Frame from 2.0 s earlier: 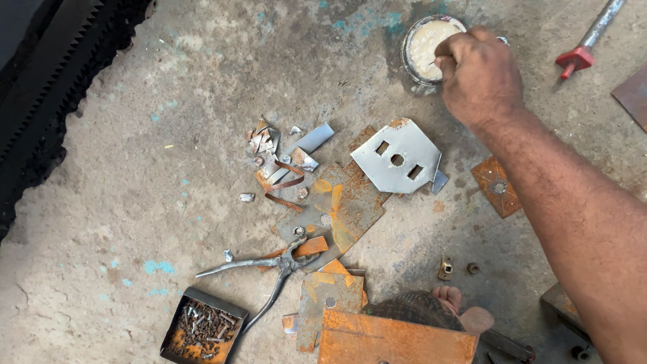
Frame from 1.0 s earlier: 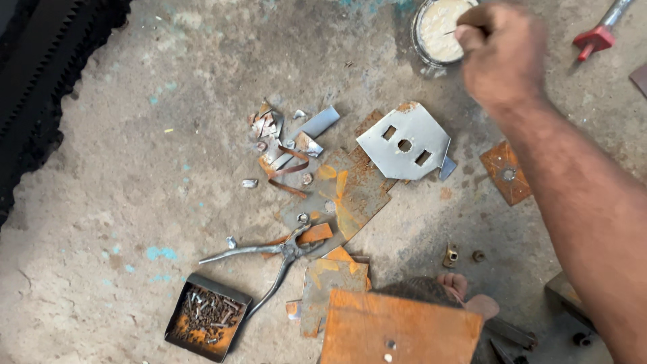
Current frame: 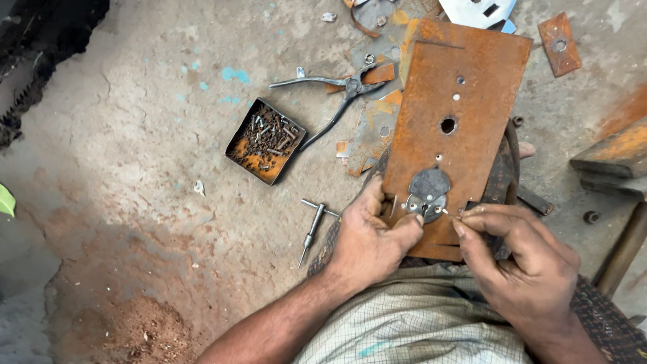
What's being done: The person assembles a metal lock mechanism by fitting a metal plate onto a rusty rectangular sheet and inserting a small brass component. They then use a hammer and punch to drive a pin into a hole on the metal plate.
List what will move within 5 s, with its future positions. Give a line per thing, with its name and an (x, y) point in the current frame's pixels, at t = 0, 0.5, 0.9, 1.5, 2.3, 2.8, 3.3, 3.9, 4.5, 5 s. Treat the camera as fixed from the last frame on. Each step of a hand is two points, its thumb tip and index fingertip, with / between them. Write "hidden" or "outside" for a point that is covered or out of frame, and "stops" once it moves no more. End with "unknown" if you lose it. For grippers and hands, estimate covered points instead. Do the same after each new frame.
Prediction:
thin small pin: (450, 214) (448, 214) (447, 214) (483, 205) (431, 209) (437, 211) hidden hidden hidden hidden
right hand: (463, 228)/(472, 220) (458, 226)/(470, 218) (458, 225)/(469, 217) (497, 216)/(507, 214) (438, 217)/(449, 209) (448, 215)/(459, 211) (466, 217)/(480, 214) (457, 221)/(469, 214) (456, 222)/(469, 216) (451, 220)/(465, 214)

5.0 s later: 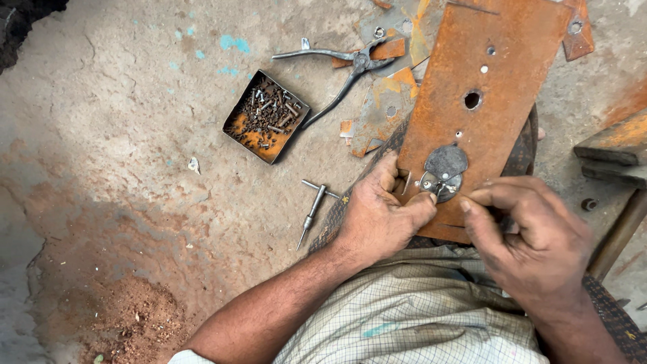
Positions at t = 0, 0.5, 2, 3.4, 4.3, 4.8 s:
rusty rectangular sheet with lock piece: (474, 114) (475, 113) (476, 115) outside (303, 71) (332, 44)
thin small pin: hidden (436, 188) hidden hidden outside hidden
left hand: (432, 198)/(427, 168) (435, 198)/(424, 174) (426, 201)/(421, 171) (254, 87)/(249, 61) (296, 118)/(290, 117) (332, 99)/(306, 94)
right hand: (461, 204)/(476, 197) (444, 197)/(459, 190) (444, 189)/(441, 146) (625, 83)/(632, 64) outside (573, 160)/(573, 158)

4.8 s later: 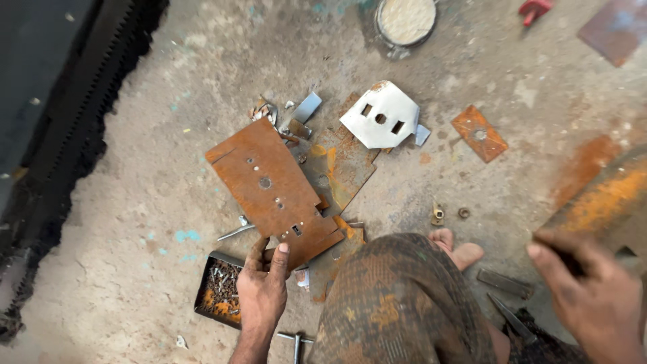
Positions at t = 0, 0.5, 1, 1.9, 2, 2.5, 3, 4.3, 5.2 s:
rusty rectangular sheet with lock piece: (273, 194) (259, 208) stops
silver hexagonal plate with slots: (380, 118) (380, 118) (375, 124) (540, 182) (545, 168) (568, 165) (595, 212) outside (638, 309)
left hand: (283, 247)/(265, 239) (365, 184)/(329, 133) (361, 158)/(357, 77) (530, 219)/(463, 131) (534, 213)/(479, 124) (550, 215)/(494, 126) (556, 256)/(515, 150) outside (594, 250)/(595, 233)
right hand: (535, 253)/(540, 243) (536, 305)/(544, 294) (469, 323)/(480, 308) (517, 298)/(531, 310) (485, 285)/(487, 274) (513, 269)/(507, 256) (608, 307)/(645, 289) outside (637, 315)/(620, 287)

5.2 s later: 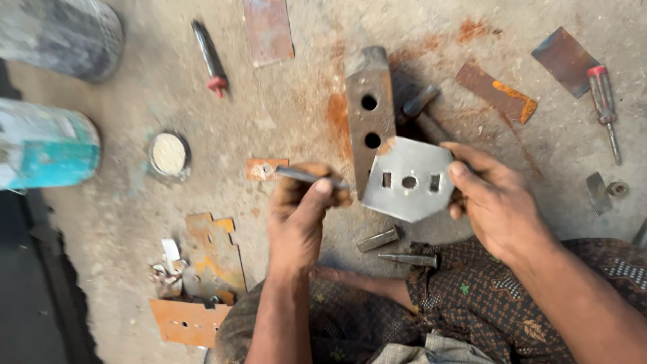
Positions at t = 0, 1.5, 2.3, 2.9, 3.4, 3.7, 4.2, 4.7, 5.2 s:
silver hexagonal plate with slots: (408, 182) (389, 180) (390, 180) (401, 184) stops
steel punch: (308, 177) (376, 159) (383, 164) (388, 154) (405, 134) (405, 134) (407, 138) (400, 145) (399, 149)
wooden-handled hammer: (433, 127) (433, 127) (433, 127) (458, 144) (548, 181) (507, 188) (516, 197) (478, 202) (496, 137)
left hand: (324, 184)/(322, 169) (389, 170)/(384, 159) (391, 173)/(386, 157) (391, 166)/(386, 154) (398, 155)/(403, 131) (396, 155)/(403, 139) (393, 154)/(405, 127) (394, 149)/(410, 129) (393, 165)/(398, 151)
right hand: (455, 168)/(444, 151) (433, 162)/(422, 147) (431, 163)/(421, 148) (467, 169)/(474, 136) (594, 259)/(616, 187) (540, 255)/(550, 189) (530, 264)/(548, 190) (511, 261)/(513, 194) (456, 176)/(479, 149)

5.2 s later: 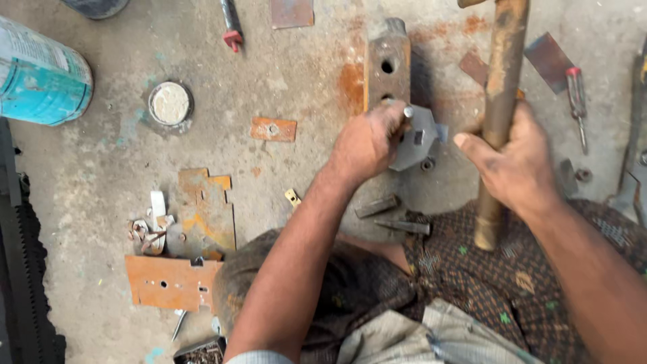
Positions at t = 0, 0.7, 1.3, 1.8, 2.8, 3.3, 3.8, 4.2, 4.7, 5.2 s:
silver hexagonal plate with slots: (410, 138) (402, 135) (408, 125) (408, 124) (417, 119) (417, 119) (417, 119) (417, 119) (417, 119) (422, 108)
steel punch: (406, 115) (371, 105) (389, 117) (388, 115) (408, 114) (415, 109) (418, 109) (409, 113) (418, 115) (413, 117)
wooden-handled hammer: (499, 101) (465, 97) (470, 99) (469, 104) (523, 111) (508, 152) (624, 133) (495, 154) (517, 105) (495, 87)
left hand: (399, 131)/(406, 117) (384, 116)/(383, 102) (400, 128)/(396, 117) (401, 125)/(398, 113) (394, 134)/(404, 116) (400, 125)/(409, 104) (405, 123)/(409, 110) (397, 129)/(406, 116) (399, 130)/(405, 116) (403, 132)/(417, 104)
right hand: (458, 140)/(479, 119) (437, 127)/(447, 109) (442, 121)/(454, 103) (442, 120)/(455, 104) (490, 144)/(508, 132) (527, 206)/(544, 133) (547, 207)/(584, 142) (505, 207)/(522, 142) (492, 155)/(511, 137) (464, 122)/(476, 102)

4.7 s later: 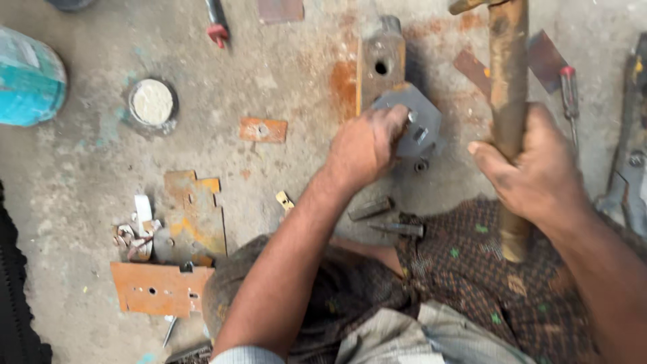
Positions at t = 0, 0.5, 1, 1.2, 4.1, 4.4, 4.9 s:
silver hexagonal plate with slots: (410, 123) (414, 112) (442, 100) (466, 91) hidden hidden outside
steel punch: (410, 118) (405, 122) (407, 121) (348, 88) hidden hidden (601, 323)
wooden-handled hammer: (510, 111) (489, 69) (530, 74) (555, 50) hidden hidden hidden
left hand: (391, 134)/(397, 119) (395, 138)/(409, 110) (427, 113)/(432, 99) (369, 108)/(369, 111) unknown
right hand: (483, 159)/(502, 141) (457, 126)/(469, 105) (496, 116)/(516, 93) (522, 106)/(548, 76) unknown

